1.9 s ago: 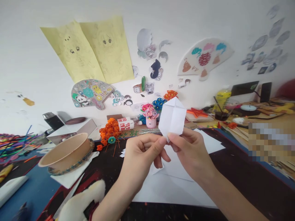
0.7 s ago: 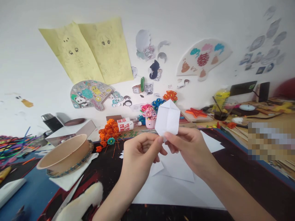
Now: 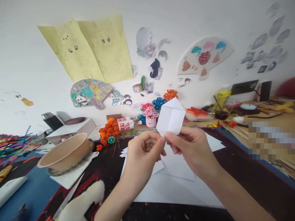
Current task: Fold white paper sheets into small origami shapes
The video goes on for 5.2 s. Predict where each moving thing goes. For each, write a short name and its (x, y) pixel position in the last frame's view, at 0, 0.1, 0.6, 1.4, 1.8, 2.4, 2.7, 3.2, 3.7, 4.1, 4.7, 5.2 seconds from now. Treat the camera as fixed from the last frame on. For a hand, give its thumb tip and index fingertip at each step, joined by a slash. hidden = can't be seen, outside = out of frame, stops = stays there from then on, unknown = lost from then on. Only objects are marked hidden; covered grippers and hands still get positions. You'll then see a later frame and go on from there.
folded white origami paper: (171, 118) (171, 119) (172, 119) (170, 119) (164, 118) (163, 118) (159, 119) (155, 122) (160, 127) (163, 140) (159, 141) (159, 137)
left hand: (169, 138)/(166, 147) (168, 137)/(166, 148) (166, 138)/(166, 148) (159, 131)/(161, 143) (159, 133)/(156, 138) (158, 132)/(158, 140) (158, 134)/(156, 143) (156, 132)/(154, 139) (160, 138)/(160, 145) (159, 148)/(156, 151) (153, 138)/(151, 138) (152, 133)/(154, 134)
right hand: (165, 134)/(170, 146) (166, 134)/(171, 146) (165, 133)/(170, 145) (165, 132)/(170, 146) (162, 137)/(164, 144) (162, 137)/(165, 145) (161, 139)/(166, 147) (164, 131)/(164, 144) (161, 132)/(161, 140) (164, 133)/(164, 134) (165, 137)/(167, 141) (166, 132)/(165, 131)

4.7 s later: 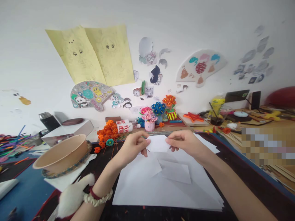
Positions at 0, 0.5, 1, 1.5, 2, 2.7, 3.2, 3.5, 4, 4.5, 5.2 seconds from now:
folded white origami paper: (159, 144) (158, 140) (160, 150) (165, 173) (165, 173) (166, 175) (164, 178) stops
left hand: (153, 141)/(151, 141) (152, 135)/(153, 136) (153, 145)/(153, 150) (153, 172)/(157, 172) (152, 171)/(156, 171) (154, 170)/(159, 173) (153, 175)/(156, 175) (153, 173)/(157, 174) (152, 171)/(163, 171) (154, 172)/(162, 172) (157, 173)/(162, 173)
right hand: (164, 140)/(166, 144) (165, 135)/(164, 134) (166, 149)/(168, 151) (172, 168)/(169, 168) (173, 169)/(171, 169) (170, 167)/(169, 169) (169, 171)/(167, 174) (171, 167)/(168, 172) (175, 168)/(170, 174) (172, 172)/(166, 173) (172, 175)/(169, 180)

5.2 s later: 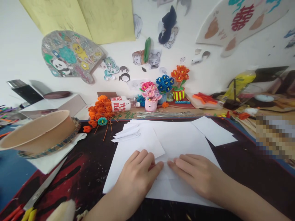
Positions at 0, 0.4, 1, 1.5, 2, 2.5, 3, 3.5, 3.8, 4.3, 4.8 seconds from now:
left hand: (159, 166)/(164, 164) (159, 167)/(164, 165) (156, 165)/(163, 165) (158, 167)/(161, 167) (148, 166)/(150, 171) (153, 167)/(159, 162) (156, 166)/(158, 167) (158, 169)/(161, 168) (156, 168)/(161, 166) (158, 168)/(161, 165) (160, 171)/(162, 167)
right hand: (179, 170)/(172, 170) (180, 169)/(171, 170) (179, 168)/(173, 171) (178, 169)/(173, 172) (185, 169)/(175, 172) (188, 170)/(173, 170) (180, 168)/(168, 164) (176, 175)/(163, 165) (178, 174)/(165, 167) (179, 175)/(168, 169) (180, 174)/(171, 175)

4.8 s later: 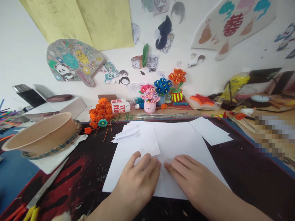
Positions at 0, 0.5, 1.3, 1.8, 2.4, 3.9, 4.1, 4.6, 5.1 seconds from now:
folded white origami paper: (163, 169) (161, 170) (163, 171) (163, 171) (165, 172) (180, 163) (179, 170) (165, 169) (166, 168)
left hand: (157, 169)/(160, 165) (151, 165)/(154, 167) (154, 168)/(156, 167) (154, 168)/(155, 173) (153, 176)/(160, 169) (165, 174)/(164, 174) (161, 170)/(161, 178) (154, 167)/(155, 171) (155, 169)/(160, 169)
right hand: (176, 171)/(168, 173) (176, 172)/(168, 173) (177, 174)/(160, 164) (177, 172)/(165, 166) (173, 169)/(170, 172) (172, 177)/(169, 177) (175, 191)/(170, 185) (172, 168)/(173, 168) (172, 166)/(171, 168)

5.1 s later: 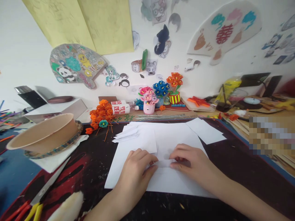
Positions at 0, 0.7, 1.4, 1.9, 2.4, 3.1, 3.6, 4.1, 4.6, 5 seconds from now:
left hand: (154, 166)/(159, 166) (158, 168)/(160, 165) (157, 167)/(159, 162) (154, 164)/(159, 163) (153, 163)/(164, 160) (151, 161)/(160, 163) (155, 167)/(157, 165) (154, 169)/(157, 171) stops
right hand: (170, 163)/(170, 165) (166, 165)/(162, 162) (168, 161)/(169, 163) (170, 159)/(165, 160) (171, 158)/(164, 160) (174, 161)/(167, 166) (174, 166)/(167, 164) (177, 162)/(169, 161) (175, 164)/(170, 167) (177, 168)/(170, 168)

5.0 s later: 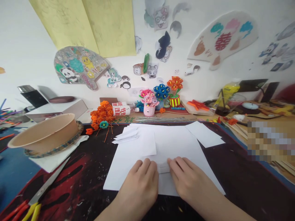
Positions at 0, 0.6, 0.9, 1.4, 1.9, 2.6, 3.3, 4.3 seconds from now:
folded white origami paper: (163, 168) (162, 168) (161, 169) (159, 169) (159, 168) (160, 169) (154, 138) (161, 163)
left hand: (154, 173)/(157, 174) (159, 184)/(164, 170) (154, 181)/(158, 167) (146, 167)/(148, 169) (152, 170)/(151, 169) (154, 172)/(150, 181) (157, 149)/(151, 156) (167, 167)/(162, 180)
right hand: (176, 171)/(169, 171) (176, 183)/(164, 170) (177, 180)/(166, 167) (179, 183)/(166, 165) (176, 182)/(165, 170) (176, 180)/(164, 169) (150, 142)/(158, 157) (157, 158)/(166, 167)

